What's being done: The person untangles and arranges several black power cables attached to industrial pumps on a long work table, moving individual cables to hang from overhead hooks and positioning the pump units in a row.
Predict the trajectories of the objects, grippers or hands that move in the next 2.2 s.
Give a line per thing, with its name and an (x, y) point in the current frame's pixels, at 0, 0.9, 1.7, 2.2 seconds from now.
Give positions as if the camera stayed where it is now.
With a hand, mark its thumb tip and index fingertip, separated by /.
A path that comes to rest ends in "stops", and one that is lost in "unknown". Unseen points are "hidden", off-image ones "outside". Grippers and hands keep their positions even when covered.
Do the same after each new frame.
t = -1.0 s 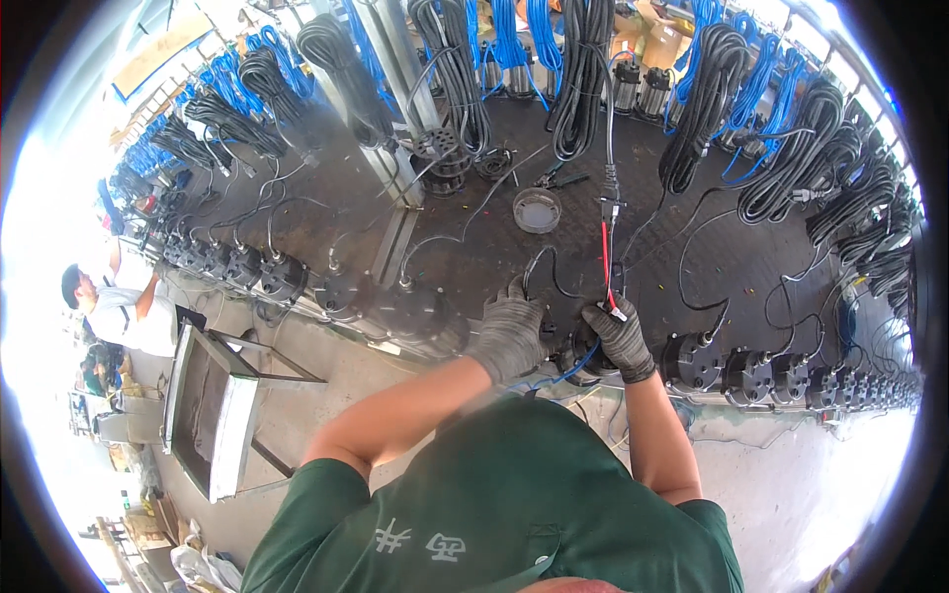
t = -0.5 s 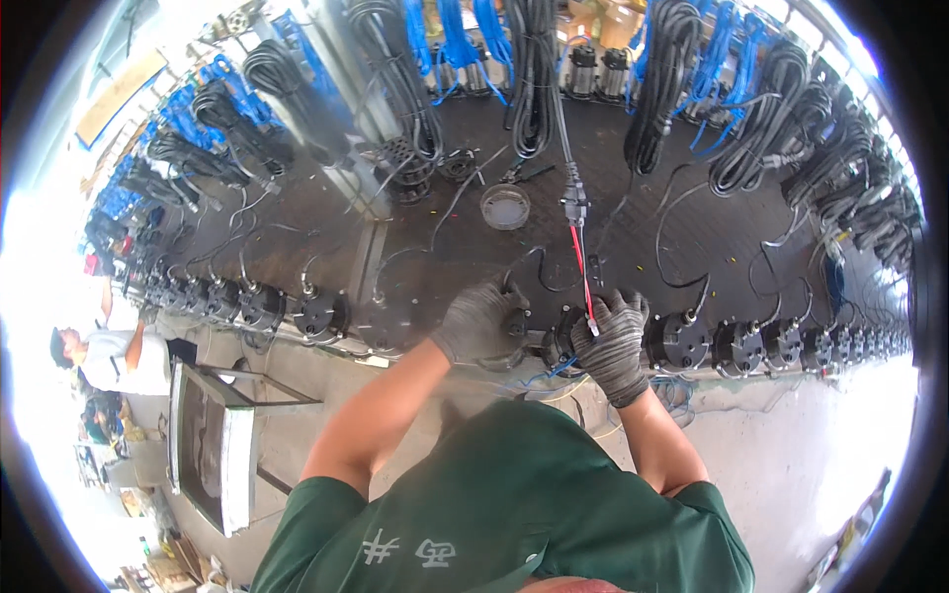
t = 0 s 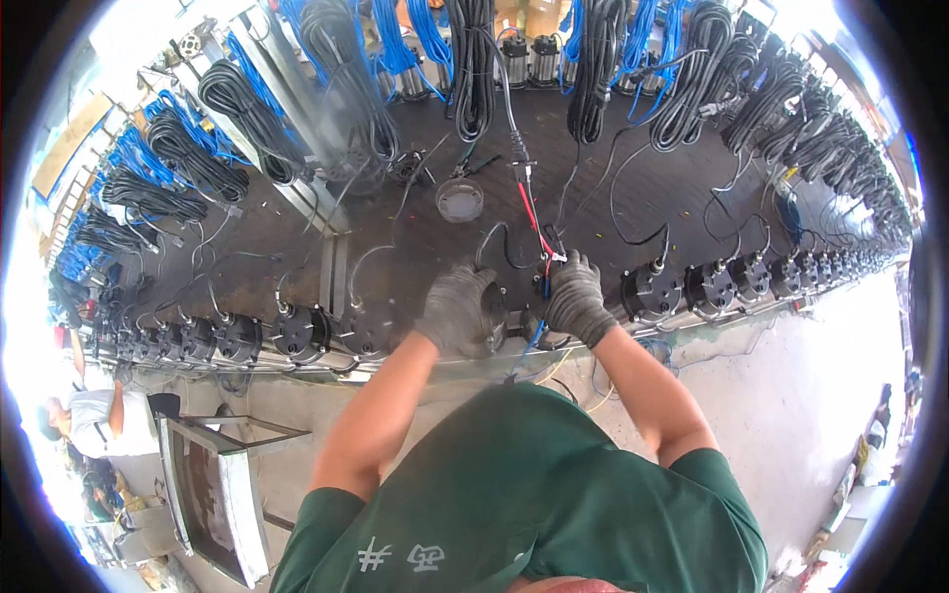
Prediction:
cable with red and blue leads: (544, 242) (571, 229) (573, 257) (619, 194)
left hand: (498, 316)/(491, 278) (506, 279)/(471, 236) (493, 283)/(479, 255) (471, 284)/(465, 258)
right hand: (539, 299)/(550, 272) (558, 290)/(577, 261) (572, 314)/(573, 303) (719, 328)/(719, 323)

